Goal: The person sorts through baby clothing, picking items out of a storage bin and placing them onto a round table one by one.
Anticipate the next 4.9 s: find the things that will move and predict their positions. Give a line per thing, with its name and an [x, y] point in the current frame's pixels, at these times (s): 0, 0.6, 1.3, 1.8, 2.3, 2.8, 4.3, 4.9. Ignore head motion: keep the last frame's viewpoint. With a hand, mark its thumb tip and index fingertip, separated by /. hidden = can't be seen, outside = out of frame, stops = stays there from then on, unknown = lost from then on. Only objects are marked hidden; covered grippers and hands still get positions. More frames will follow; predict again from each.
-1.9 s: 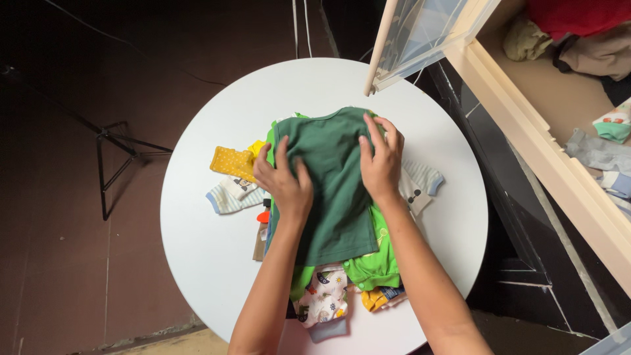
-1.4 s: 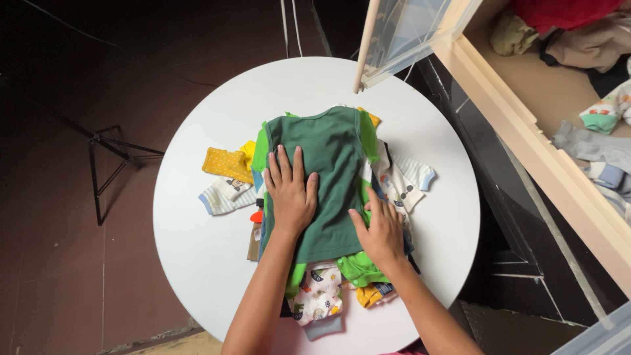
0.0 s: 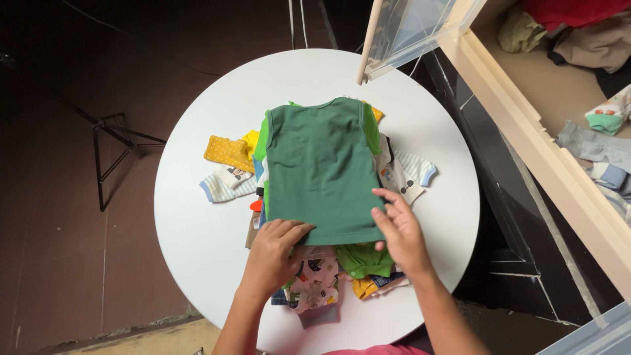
dark green sleeveless shirt: [321, 176] [331, 176] [332, 162] stops
gray dinosaur romper: hidden hidden outside outside outside [611, 173] [378, 198] [388, 219]
left hand: [297, 248]/[310, 226] [350, 211]/[340, 176] [468, 181]/[492, 160] [627, 265]/outside [593, 197]/[625, 162] [518, 204]/[548, 166] [361, 187]/[370, 182] [374, 220]/[373, 213]
right hand: [373, 211]/[372, 189] [344, 231]/[349, 199] [554, 221]/[548, 214] [615, 277]/[621, 278] [597, 245]/[613, 240] [586, 198]/outside [402, 189]/[386, 180] [408, 188]/[389, 179]

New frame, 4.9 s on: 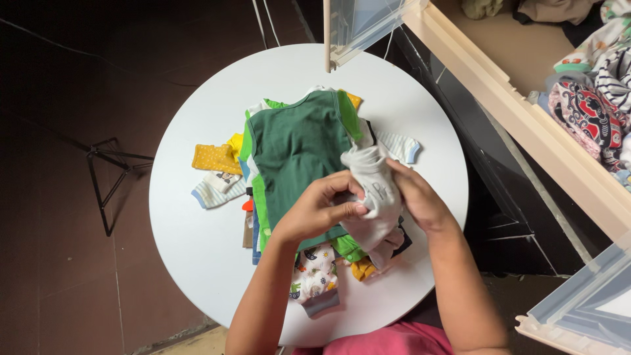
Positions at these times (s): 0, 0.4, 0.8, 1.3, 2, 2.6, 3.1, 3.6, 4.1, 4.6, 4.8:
gray dinosaur romper: [375, 202] [365, 210] [359, 204] [368, 203] [320, 162] [334, 163] [306, 155] stops
pink shirt with red and black print: [587, 116] [587, 116] [587, 116] [587, 116] [587, 116] [587, 116] [587, 116] outside outside [619, 121] [607, 114]
left hand: [362, 206]/[361, 198] [353, 173]/[347, 168] [341, 163]/[337, 158] [337, 191]/[338, 179] [270, 124]/[260, 98] [337, 156]/[332, 123] [560, 131]/[580, 102] [612, 107]/[613, 104] [581, 137]/outside [560, 99]/[580, 84] [547, 97]/[565, 73]
right hand: [394, 169]/[374, 163] [379, 192]/[369, 174] [371, 193]/[368, 173] [404, 204]/[394, 173] [382, 109]/[385, 95] [437, 158]/[434, 151] [598, 158]/[595, 152] [603, 169]/outside outside outside [607, 169]/[625, 160]

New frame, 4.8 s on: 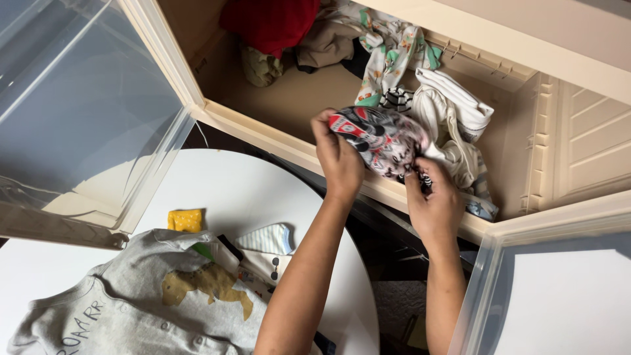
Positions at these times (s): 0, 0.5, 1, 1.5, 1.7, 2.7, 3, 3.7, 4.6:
pink shirt with red and black print: [385, 141] [348, 133] [229, 191] [208, 270] [236, 302] outside [192, 353] [191, 296] [153, 301]
cream bodysuit with blue print: [444, 128] [440, 135] [427, 137] stops
left hand: [342, 134]/[341, 113] [312, 147]/[294, 121] [191, 187]/[181, 167] [136, 267]/[133, 254] [191, 327]/[167, 303] outside outside [132, 298]/[69, 289] [369, 149]/[370, 116]
right hand: [415, 172]/[421, 159] [431, 165]/[434, 163] [334, 212]/[333, 206] [265, 238]/[262, 227] [286, 221]/[279, 217] [197, 316]/[184, 300] [241, 301]/[212, 279] [221, 247]/[216, 208] [463, 188]/[468, 189]

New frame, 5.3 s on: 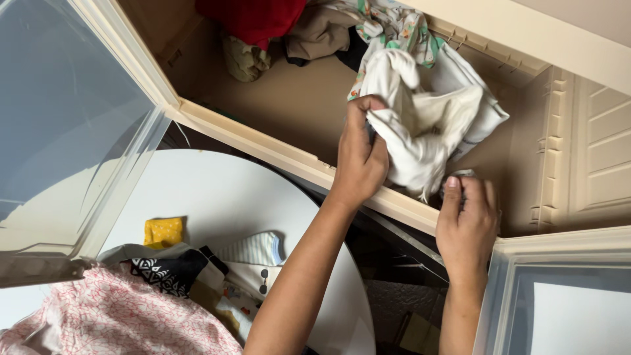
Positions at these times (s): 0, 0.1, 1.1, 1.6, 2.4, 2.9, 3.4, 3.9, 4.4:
white garment with gray trim: [473, 99] [473, 99] [440, 118] [440, 126] [260, 197] [233, 255] [287, 244] [336, 236] [226, 332]
cream bodysuit with blue print: [419, 123] [427, 128] [421, 183] [420, 187] [408, 191] stops
left hand: [378, 132]/[378, 107] [388, 156]/[397, 135] [419, 132]/[416, 98] [412, 132]/[427, 111] [219, 203]/[203, 190] [163, 337]/[139, 291] [241, 225]/[245, 217] [303, 223]/[300, 207] outside
right hand: [449, 186]/[456, 179] [449, 184]/[476, 162] [435, 198]/[439, 182] [429, 190]/[439, 171] [364, 248]/[363, 232] [270, 263]/[260, 242] [319, 281]/[312, 262] [380, 250]/[368, 241] [312, 299]/[285, 302]

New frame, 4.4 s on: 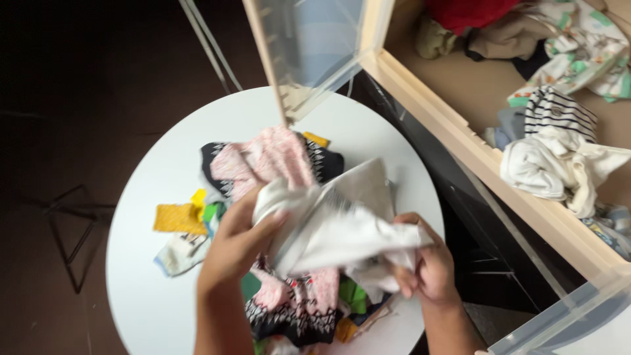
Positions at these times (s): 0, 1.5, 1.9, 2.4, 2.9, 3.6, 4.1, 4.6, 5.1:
white garment with gray trim: [340, 227] [291, 226] [269, 192] stops
cream bodysuit with blue print: [557, 168] [557, 168] [557, 168] [603, 166] [582, 129] [613, 158] [576, 159] [594, 162] [589, 173]
left hand: [283, 212]/[291, 191] [287, 174]/[273, 148] [379, 176]/[384, 154] [569, 164]/[568, 151] [560, 89]/[559, 81] [550, 106]/[542, 101] [567, 136]/[546, 135] [546, 110]/[551, 99] [559, 169]/[558, 138]
right hand: [424, 230]/[398, 225] [336, 285]/[328, 297] [445, 203]/[445, 203] [572, 190]/[599, 174] [557, 182]/[570, 185] outside [566, 187]/[583, 184] outside/[628, 205] [608, 216]/[618, 210]

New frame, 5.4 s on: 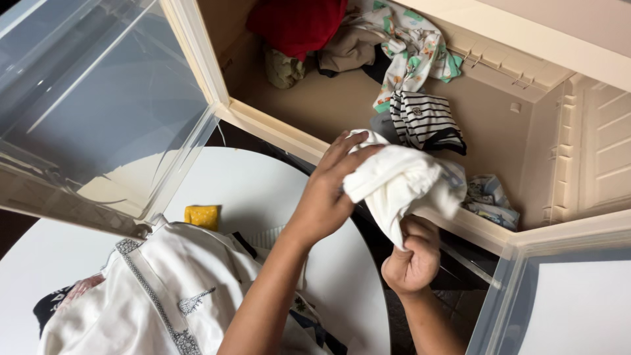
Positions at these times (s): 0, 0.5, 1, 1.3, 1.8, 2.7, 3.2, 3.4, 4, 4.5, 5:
cream bodysuit with blue print: [399, 182] [332, 199] [294, 210] [309, 225] [298, 234] outside [217, 340] [175, 315] [181, 308] [188, 316] [174, 296]
left hand: [358, 188]/[379, 147] [272, 180]/[266, 160] [238, 170]/[241, 155] [243, 176]/[256, 184] [248, 181]/[250, 165] outside/[63, 354] [175, 338]/[186, 312] outside/[59, 312] [118, 349]/[127, 324] [90, 335]/[97, 324] [43, 307]/[32, 294]
right hand: [396, 239]/[408, 231] [405, 213]/[407, 202] [359, 247]/[350, 242] [381, 233]/[373, 212] [342, 239]/[327, 228] [230, 311]/[220, 297] [264, 311]/[255, 279] [264, 311]/[252, 279] [264, 271]/[223, 278] [215, 257]/[229, 247] [214, 227]/[216, 201]

